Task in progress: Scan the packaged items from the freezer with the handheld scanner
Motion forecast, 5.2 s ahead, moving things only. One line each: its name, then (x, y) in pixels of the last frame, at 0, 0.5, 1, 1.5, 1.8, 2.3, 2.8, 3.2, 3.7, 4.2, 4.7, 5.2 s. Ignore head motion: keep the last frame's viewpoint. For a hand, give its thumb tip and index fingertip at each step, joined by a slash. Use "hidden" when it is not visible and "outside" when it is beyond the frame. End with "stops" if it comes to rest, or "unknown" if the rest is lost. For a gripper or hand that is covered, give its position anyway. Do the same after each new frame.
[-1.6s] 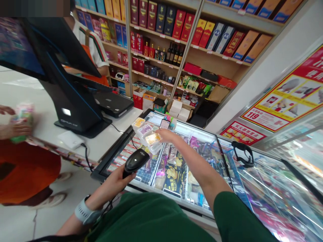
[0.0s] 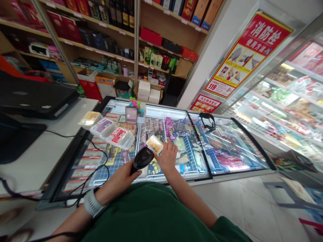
black handheld barcode scanner: (142, 159) (141, 158) (116, 153) (93, 168) (78, 177) (78, 173) (129, 159) (136, 159) (136, 158) (121, 156) (98, 161) (94, 162)
clear box with yellow label: (154, 145) (156, 145) (167, 138) hidden hidden hidden hidden hidden hidden hidden hidden hidden
clear box with red label: (120, 136) (120, 136) (120, 136) (120, 136) (119, 137) (126, 135) (152, 142) (150, 144) (149, 143) (161, 142) (167, 136) (166, 137)
left hand: (141, 170)/(142, 162) (141, 169)/(141, 161) (119, 164)/(117, 161) (98, 179)/(97, 174) (85, 187)/(85, 182) (86, 183)/(86, 180) (130, 170)/(131, 165) (137, 170)/(137, 164) (137, 169)/(137, 162) (124, 166)/(123, 163) (105, 171)/(103, 168) (102, 172)/(100, 169)
right hand: (154, 152)/(163, 143) (157, 153)/(164, 145) (165, 141)/(173, 140) (152, 135)/(153, 127) (128, 136)/(115, 125) (134, 139)/(131, 128) (154, 149)/(159, 140) (152, 150)/(158, 142) (151, 150)/(157, 141) (160, 147)/(167, 143) (166, 140)/(173, 138) (164, 141)/(170, 135)

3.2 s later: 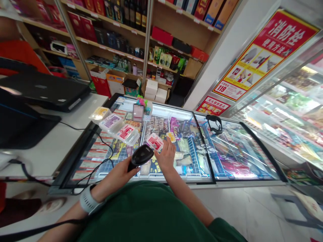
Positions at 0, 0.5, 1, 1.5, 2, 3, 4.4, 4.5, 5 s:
black handheld barcode scanner: (141, 156) (141, 155) (126, 152) (105, 154) (101, 155) (89, 163) (142, 155) stops
clear box with red label: (155, 143) (154, 142) (165, 141) (172, 136) (170, 136) hidden (173, 137) stops
clear box with red label: (127, 133) (127, 133) (127, 133) (127, 133) (127, 133) (127, 133) (159, 140) stops
left hand: (141, 167)/(141, 161) (141, 166)/(141, 159) (129, 162)/(127, 159) (111, 165)/(109, 162) (108, 166)/(106, 163) (95, 174)/(95, 170) (142, 165)/(142, 160) (142, 164)/(142, 160) (143, 164)/(144, 158)
right hand: (156, 149)/(163, 141) (155, 149)/(161, 140) (164, 147)/(171, 143) (170, 140)/(177, 139) (168, 141)/(174, 135) (136, 135)/(128, 126) (160, 148)/(166, 139) stops

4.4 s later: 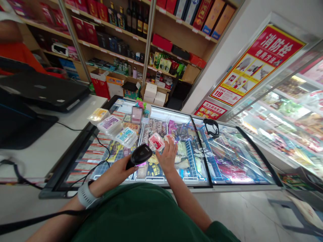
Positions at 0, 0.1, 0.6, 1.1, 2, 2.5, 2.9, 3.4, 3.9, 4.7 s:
black handheld barcode scanner: (140, 156) (140, 156) (142, 156) (138, 155) (116, 157) (110, 164) (106, 166) (80, 148) (92, 116) (146, 154)
clear box with red label: (156, 142) (156, 142) (157, 143) (162, 143) (170, 138) hidden hidden hidden (172, 139) (172, 139)
clear box with blue label: (126, 136) (126, 136) (126, 136) (126, 136) (126, 136) (126, 136) (124, 137) (127, 135) (145, 135) (163, 141)
left hand: (139, 166)/(140, 162) (139, 166)/(140, 161) (141, 166)/(142, 160) (136, 165)/(138, 159) (113, 167)/(115, 159) (107, 176)/(111, 168) (103, 179)/(107, 171) (85, 161)/(88, 155) (95, 135)/(98, 126) (145, 166)/(146, 157)
right hand: (157, 150)/(164, 141) (157, 150)/(164, 141) (157, 150)/(164, 143) (161, 150)/(169, 145) (168, 143)/(173, 136) (136, 137)/(126, 126) (135, 136)/(124, 128) (135, 139)/(130, 128) (147, 142)/(152, 132) (164, 147)/(172, 140)

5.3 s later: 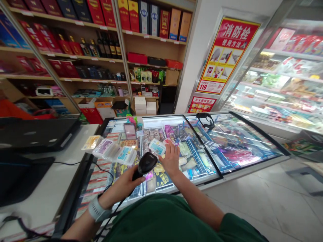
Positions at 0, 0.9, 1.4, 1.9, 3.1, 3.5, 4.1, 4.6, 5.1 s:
black handheld barcode scanner: (146, 165) (144, 167) (127, 170) (126, 174) (116, 178) (109, 181) (123, 172) (137, 169) (138, 170)
clear box with blue label: (157, 147) (162, 150) (169, 142) stops
clear box with blue label: (126, 155) (126, 155) (126, 155) (126, 155) (126, 155) (135, 153) (149, 151) (152, 152) (150, 153)
left hand: (146, 177)/(147, 167) (144, 178)/(145, 171) (130, 181)/(130, 176) (128, 186)/(128, 182) (118, 188)/(118, 185) (111, 192)/(112, 186) (125, 183)/(126, 177) (137, 182)/(138, 172) (139, 182)/(139, 173)
right hand: (159, 154)/(165, 145) (163, 156)/(169, 148) (170, 146)/(176, 143) (169, 148)/(175, 141) (141, 147)/(134, 139) unknown

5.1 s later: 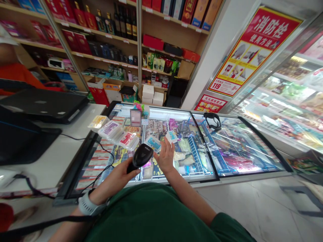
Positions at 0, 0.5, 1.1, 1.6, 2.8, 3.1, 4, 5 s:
black handheld barcode scanner: (141, 157) (142, 156) (132, 157) (128, 159) (105, 164) (112, 160) (143, 154) (145, 154)
clear box with blue label: (153, 143) (154, 144) (171, 136) stops
clear box with red label: (128, 140) (128, 140) (128, 140) (128, 140) (129, 138) (136, 139) (157, 141) (157, 142)
left hand: (141, 169)/(141, 160) (142, 169)/(143, 161) (133, 168)/(133, 162) (129, 169)/(130, 164) (108, 174)/(110, 170) (115, 170)/(115, 167) (143, 165)/(145, 158) (145, 166)/(146, 158)
right hand: (154, 151)/(160, 142) (154, 152)/(161, 143) (170, 140)/(177, 138) (171, 139)/(179, 136) (136, 142)/(132, 133) (141, 146)/(142, 135) (157, 149)/(163, 141) (158, 150)/(163, 141)

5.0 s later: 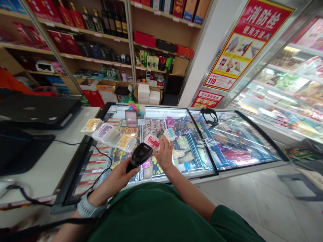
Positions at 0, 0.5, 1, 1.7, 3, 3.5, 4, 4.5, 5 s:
black handheld barcode scanner: (140, 155) (140, 155) (134, 156) (120, 162) (106, 168) (121, 162) (138, 157) (141, 156) (142, 157)
clear box with red label: (153, 142) (152, 142) (163, 137) (170, 134) stops
clear box with yellow label: (126, 142) (126, 142) (126, 142) (126, 142) (130, 142) (148, 142) (156, 139) stops
left hand: (141, 168)/(142, 159) (141, 167)/(142, 159) (136, 166)/(135, 161) (123, 173)/(122, 170) (110, 178)/(112, 174) (123, 172)/(123, 168) (140, 168)/(140, 161) (142, 168)/(142, 160) (143, 168)/(144, 161)
right hand: (155, 149)/(159, 141) (154, 149)/(159, 140) (163, 143)/(170, 137) (168, 138)/(176, 131) (136, 146)/(136, 136) (150, 149)/(153, 139) (157, 146)/(162, 137) stops

